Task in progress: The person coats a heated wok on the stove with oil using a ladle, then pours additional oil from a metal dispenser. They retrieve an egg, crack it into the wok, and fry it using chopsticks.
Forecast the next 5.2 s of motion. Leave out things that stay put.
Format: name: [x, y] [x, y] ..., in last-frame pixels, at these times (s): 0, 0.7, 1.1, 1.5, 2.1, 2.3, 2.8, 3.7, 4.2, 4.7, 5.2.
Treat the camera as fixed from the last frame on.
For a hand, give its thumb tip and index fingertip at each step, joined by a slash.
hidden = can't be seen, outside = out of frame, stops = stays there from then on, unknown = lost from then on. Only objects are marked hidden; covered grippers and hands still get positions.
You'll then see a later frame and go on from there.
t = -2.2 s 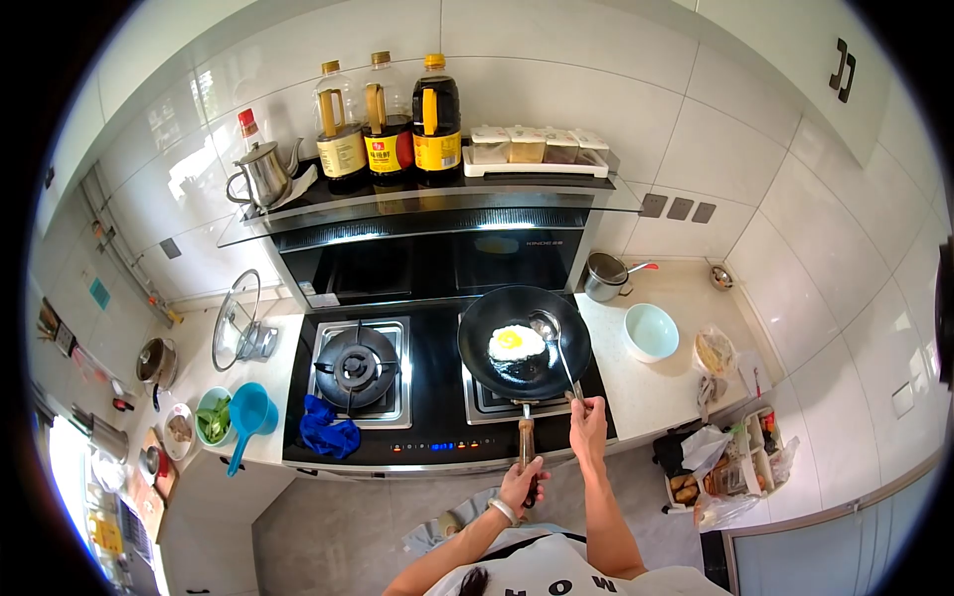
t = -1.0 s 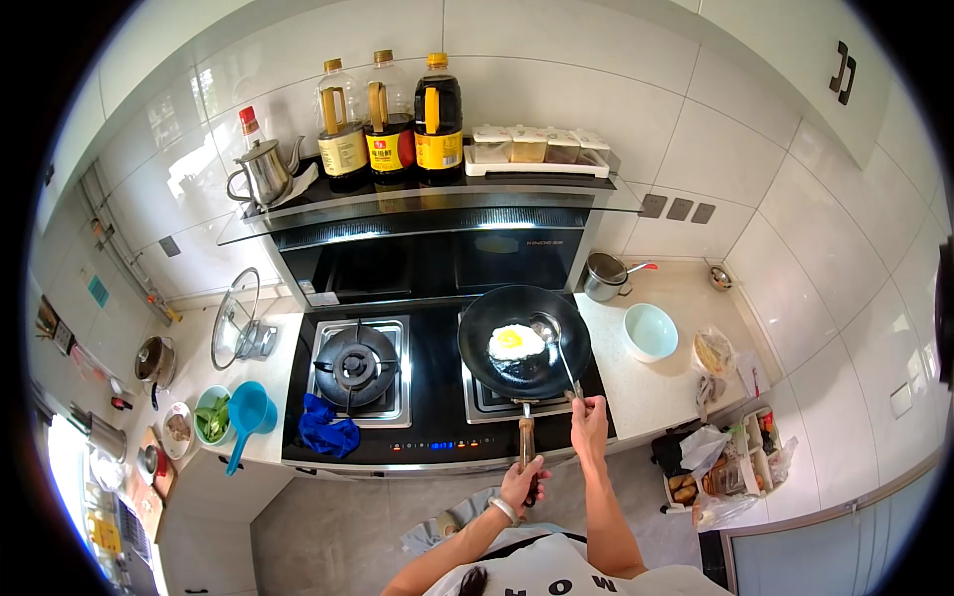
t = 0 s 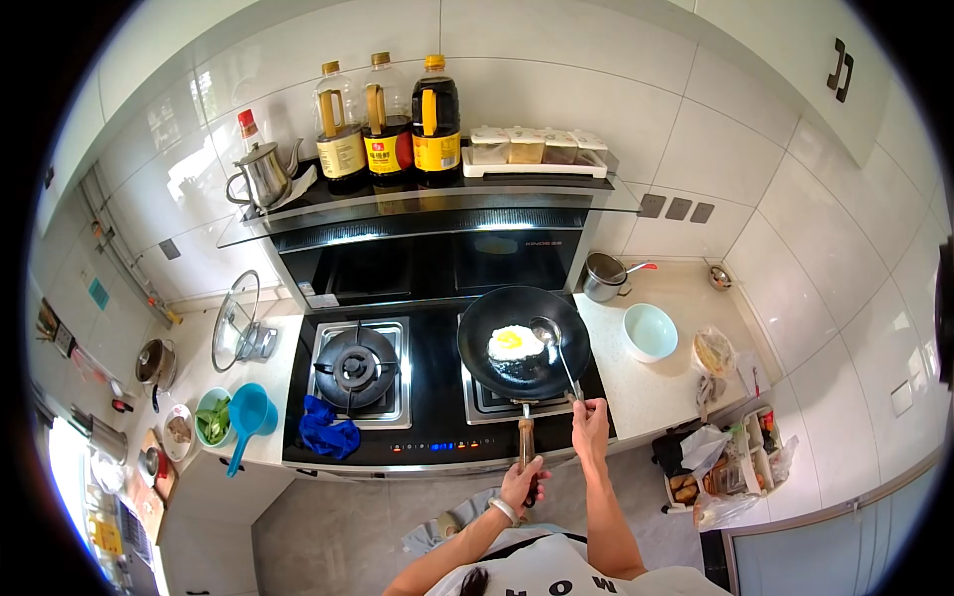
steel ladle: [559, 350] [559, 350] [559, 345] [551, 334] [524, 336] [524, 334] [525, 353] [568, 355] [554, 344] [563, 340] [574, 352]
right hand: [579, 402]/[586, 408] [580, 401]/[587, 407] [580, 394]/[586, 400] [570, 368]/[580, 370] [556, 363]/[567, 358] [551, 362]/[561, 356] [563, 377]/[568, 368] [608, 395]/[615, 386] [578, 379]/[587, 374] [587, 382]/[594, 377] [598, 399]/[604, 395]

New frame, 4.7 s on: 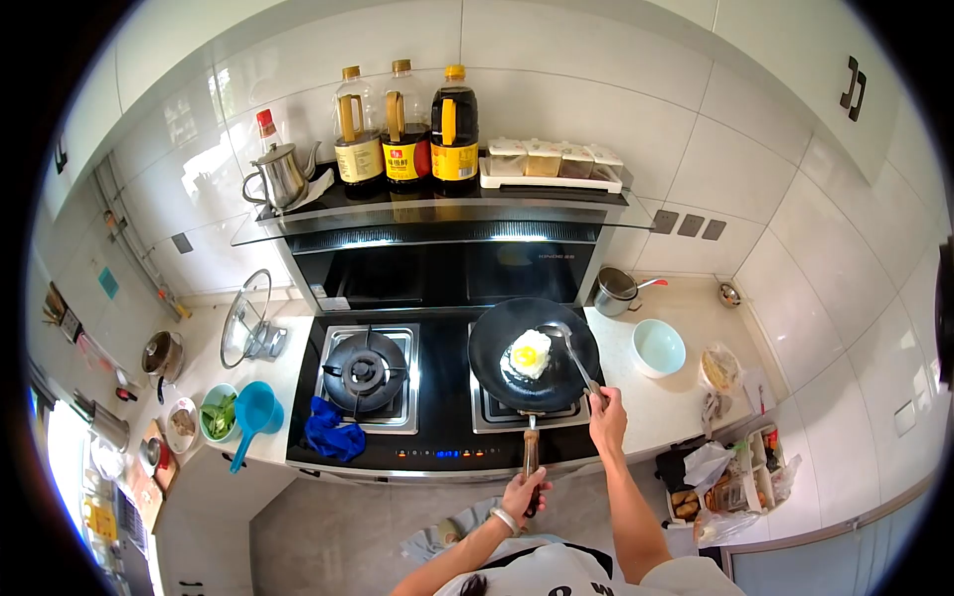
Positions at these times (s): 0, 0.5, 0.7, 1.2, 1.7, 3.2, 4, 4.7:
steel ladle: [572, 353] [583, 366] [579, 368] [569, 366] [602, 354] [657, 356] stops
left hand: [544, 469]/[540, 481] [544, 469]/[540, 483] [541, 468]/[541, 481] [542, 468]/[541, 479] [543, 470]/[542, 481] [280, 556]/[288, 553] [106, 462]/[108, 457] [46, 307]/[46, 310]
right hand: [595, 396]/[602, 392] [605, 413]/[611, 409] [602, 414]/[607, 410] [600, 420]/[602, 414] [639, 419]/[637, 424] [477, 510]/[478, 515] [166, 454]/[166, 451] [149, 425]/[156, 422]

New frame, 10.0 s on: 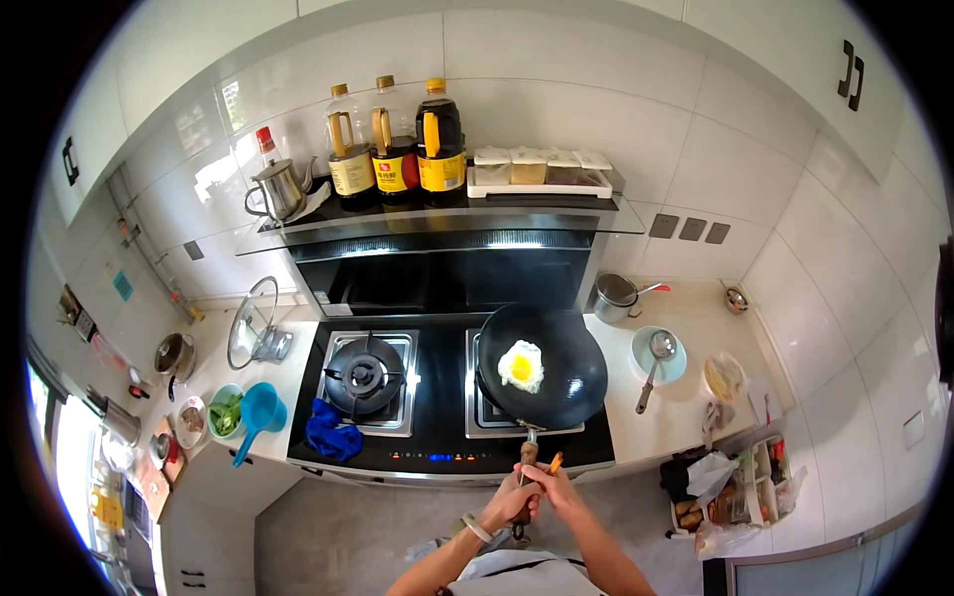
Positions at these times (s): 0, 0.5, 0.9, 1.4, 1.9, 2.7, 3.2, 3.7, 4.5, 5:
black wok with wooden handle: [541, 367] [525, 359] [522, 358] [518, 357] [518, 355] [516, 355] stops
fried egg: [520, 367] [548, 370] [537, 367] [537, 367] [537, 367] [532, 364] [523, 382] [526, 370] stops
pair of wooden chopsticks: [555, 465] [541, 456] [536, 455] [609, 384] [573, 384] [564, 382] [555, 374] [564, 339] [554, 387] [569, 425]
left hand: [541, 486]/[540, 485] [536, 474]/[531, 478] [535, 472]/[530, 473] [537, 473]/[526, 474] [535, 473]/[525, 474] [532, 472]/[522, 475] [531, 472]/[521, 476] [530, 472]/[523, 477] [531, 471]/[524, 475] [526, 487]/[522, 487]
right hand: [527, 467]/[520, 471] [519, 458]/[521, 469] [520, 456]/[522, 467] [619, 372]/[613, 381] [574, 382]/[570, 381] [562, 382]/[561, 379] [556, 363]/[552, 369] [568, 327]/[563, 333] [554, 385]/[550, 383] [584, 426]/[579, 419]

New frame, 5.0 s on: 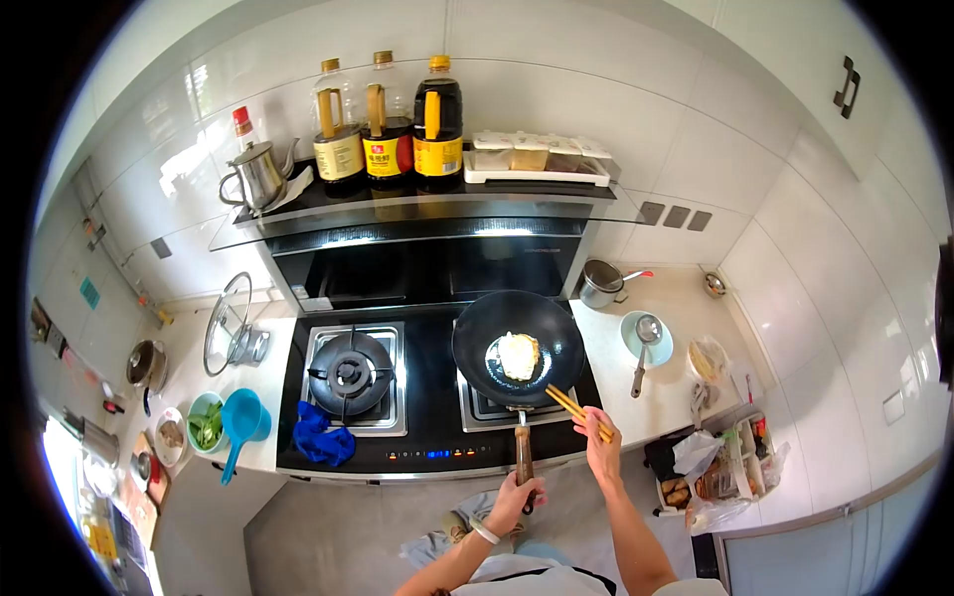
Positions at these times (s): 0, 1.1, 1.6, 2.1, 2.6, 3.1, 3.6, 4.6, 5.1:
pair of wooden chopsticks: [580, 414] [609, 425] [616, 435] [607, 437] [594, 432] [590, 431] [596, 425] [574, 418] [560, 414]
left hand: [541, 480]/[534, 480] [541, 492]/[535, 483] [542, 488]/[536, 482] [544, 490]/[538, 488] [542, 490]/[538, 488] [534, 490]/[534, 492] [345, 430]/[314, 446] [343, 448]/[317, 442] [503, 477]/[515, 477]
right hand: [596, 414]/[588, 407] [627, 429]/[616, 422] [638, 442]/[626, 435] [628, 441]/[616, 436] [615, 436]/[604, 430] [612, 434]/[600, 429] [624, 429]/[608, 425] [600, 417]/[588, 416] [583, 415]/[576, 410]

